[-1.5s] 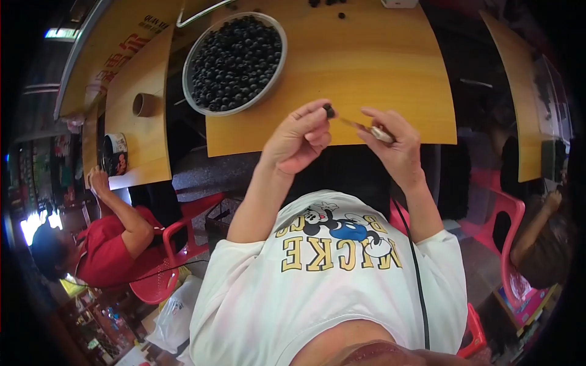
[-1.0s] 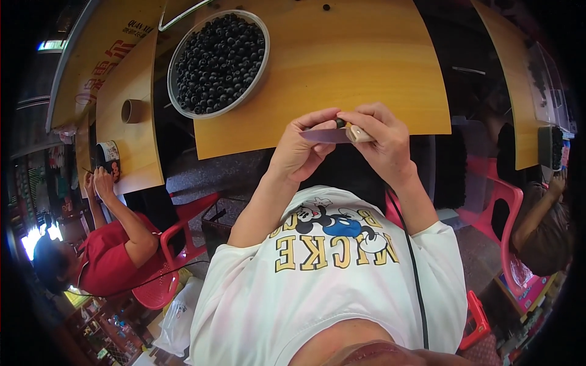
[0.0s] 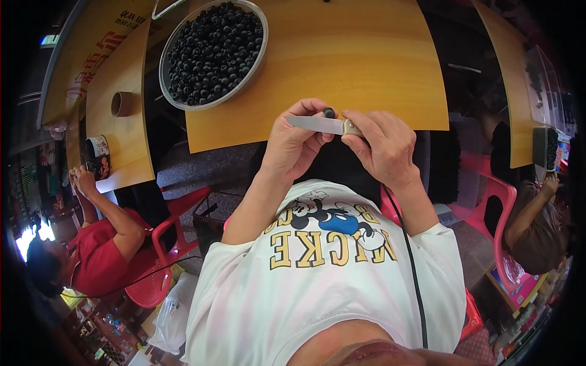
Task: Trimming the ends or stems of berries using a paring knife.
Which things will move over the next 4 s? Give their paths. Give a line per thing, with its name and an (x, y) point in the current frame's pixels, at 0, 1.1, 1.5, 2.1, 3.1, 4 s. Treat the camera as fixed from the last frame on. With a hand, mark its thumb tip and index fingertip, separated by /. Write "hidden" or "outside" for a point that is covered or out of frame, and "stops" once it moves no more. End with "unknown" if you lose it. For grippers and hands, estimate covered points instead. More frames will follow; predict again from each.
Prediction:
paring knife: (330, 126) (397, 98) (389, 104) (391, 103) (334, 117) (336, 127)
dark berry: (329, 113) (307, 99) hidden hidden hidden hidden
left hand: (318, 113)/(323, 106) (293, 83)/(303, 82) outside (211, 53)/(211, 43) (327, 117)/(328, 88) (327, 105)/(337, 97)
right hand: (343, 136)/(351, 114) (405, 112)/(406, 105) (400, 117)/(399, 109) (401, 115)/(400, 106) (337, 124)/(326, 108) (343, 112)/(339, 101)

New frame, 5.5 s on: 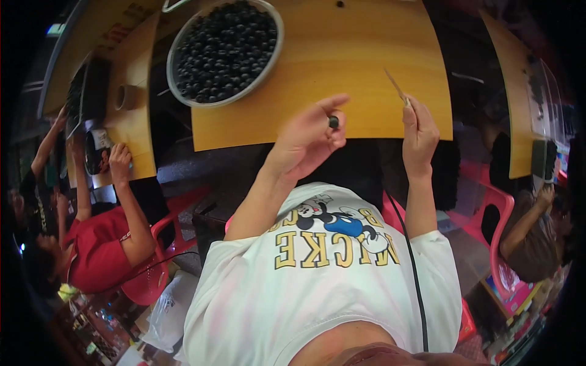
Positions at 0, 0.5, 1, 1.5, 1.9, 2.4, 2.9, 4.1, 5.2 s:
paring knife: (399, 91) (388, 97) (364, 119) (345, 132) (337, 131) (338, 130) (393, 90) (375, 101) (339, 136)
dark berry: hidden hidden (343, 105) (347, 116) (334, 117) (333, 119) (328, 115) hidden hidden
dark berry: hidden hidden hidden hidden hidden hidden hidden (269, 44) (352, 111)
left hand: (322, 122)/(332, 117) (223, 43)/(229, 37) (337, 103)/(340, 94) (337, 115)/(343, 108) (323, 114)/(331, 108) (323, 119)/(330, 113) (319, 113)/(332, 106) (263, 48)/(270, 40) (343, 108)/(350, 104)
right hand: (404, 104)/(405, 95) (399, 113)/(398, 104) (367, 121)/(369, 103) (359, 127)/(355, 112) (351, 141)/(356, 118) (352, 139)/(355, 119) (403, 108)/(402, 96) (386, 117)/(384, 103) (357, 123)/(363, 115)

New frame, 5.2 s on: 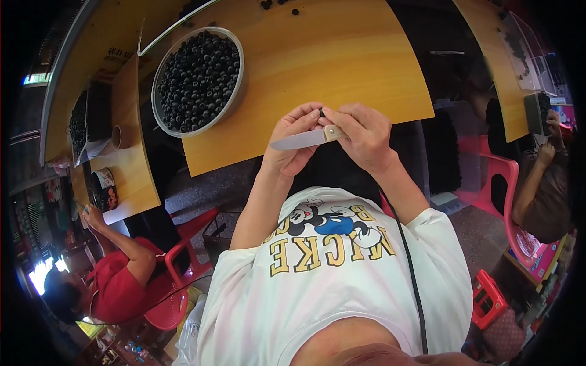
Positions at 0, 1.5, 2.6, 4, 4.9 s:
paring knife: (312, 138) (380, 84) (311, 155) (361, 87) (357, 95)
dark berry: (321, 112) (309, 126) hidden hidden hidden
dark berry: hidden hidden (316, 121) (299, 127) hidden
left hand: (312, 111)/(320, 106) (300, 124)/(302, 122) (308, 124)/(315, 114) (291, 129)/(299, 118) (177, 73)/(178, 65)
right hand: (328, 122)/(329, 113) (384, 96)/(383, 85) (326, 133)/(321, 124) (373, 98)/(372, 89) (369, 107)/(367, 99)

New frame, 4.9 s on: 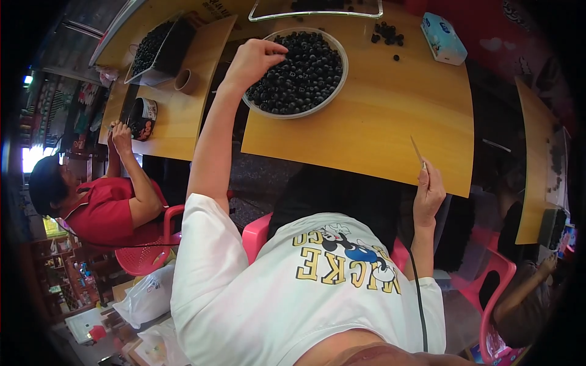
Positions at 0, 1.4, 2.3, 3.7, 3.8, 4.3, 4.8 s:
paring knife: (418, 154) (384, 167) (379, 166) (444, 153) (445, 158) (442, 157) (435, 155)
dark berry: hidden (388, 153) (381, 156) (346, 126) (331, 84) hidden hidden
left hand: (280, 55)/(283, 49) (383, 151)/(390, 148) (372, 151)/(378, 148) (339, 117)/(347, 112) (324, 77)/(332, 72) outside (296, 78)/(300, 70)
right hand: (424, 168)/(425, 161) (397, 164)/(395, 149) (388, 177)/(398, 160) (449, 169)/(443, 162) (450, 168)/(438, 161) (443, 168)/(431, 160) (437, 166)/(425, 160)

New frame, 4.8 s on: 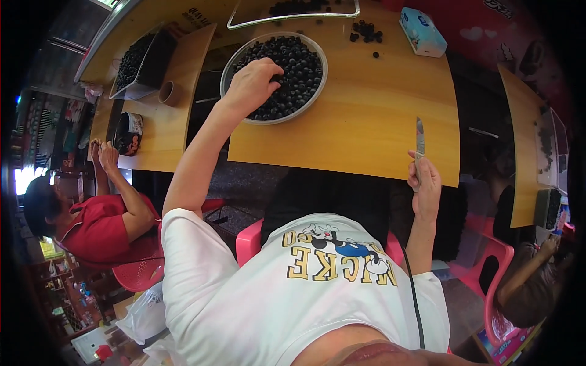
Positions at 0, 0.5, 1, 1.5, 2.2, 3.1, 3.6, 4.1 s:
paring knife: (420, 147) (408, 148) (369, 153) (367, 171) (364, 162) (409, 148) (406, 148) (358, 165)
left hand: (277, 83)/(280, 75) (280, 79)/(284, 70) (359, 145)/(366, 140) (361, 146)/(368, 141) (354, 152)/(357, 147) (288, 109)/(291, 103) (272, 80)/(268, 72) (355, 172)/(361, 169)
right hand: (422, 158)/(411, 153) (410, 161)/(399, 155) (375, 158)/(378, 141) (374, 165)/(382, 152) (378, 170)/(384, 155) (415, 159)/(414, 151) (413, 161)/(412, 152) (366, 172)/(362, 157)

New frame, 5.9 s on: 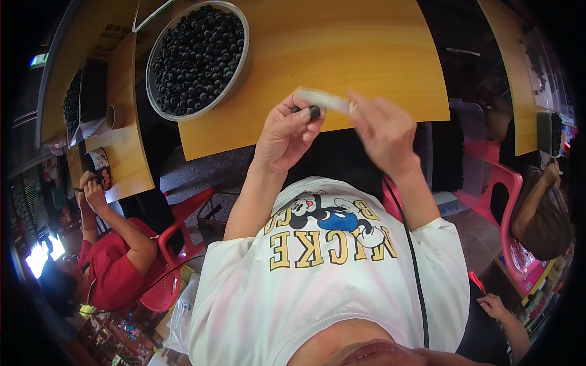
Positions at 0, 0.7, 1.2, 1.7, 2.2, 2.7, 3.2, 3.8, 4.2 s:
paring knife: (333, 102) (356, 86) (377, 89) (366, 105) (364, 113) (352, 112) (358, 107) (372, 104) (362, 105)
dark berry: (314, 113) (310, 129) (313, 126) hidden hidden hidden (275, 102) (294, 105) (202, 48)
left hand: (303, 116)/(307, 106) (300, 126)/(306, 120) (303, 119)/(315, 116) (301, 116)/(315, 120) (328, 115)/(334, 109) (319, 87)/(321, 107) (279, 89)/(287, 70) (287, 94)/(294, 79) (194, 41)/(209, 16)
right hand: (355, 116)/(356, 96) (372, 104)/(360, 96) (387, 100)/(362, 98) (372, 115)/(352, 123) (368, 125)/(351, 146) (355, 131)/(342, 143) (362, 127)/(344, 135) (375, 127)/(360, 132) (366, 127)/(351, 131)

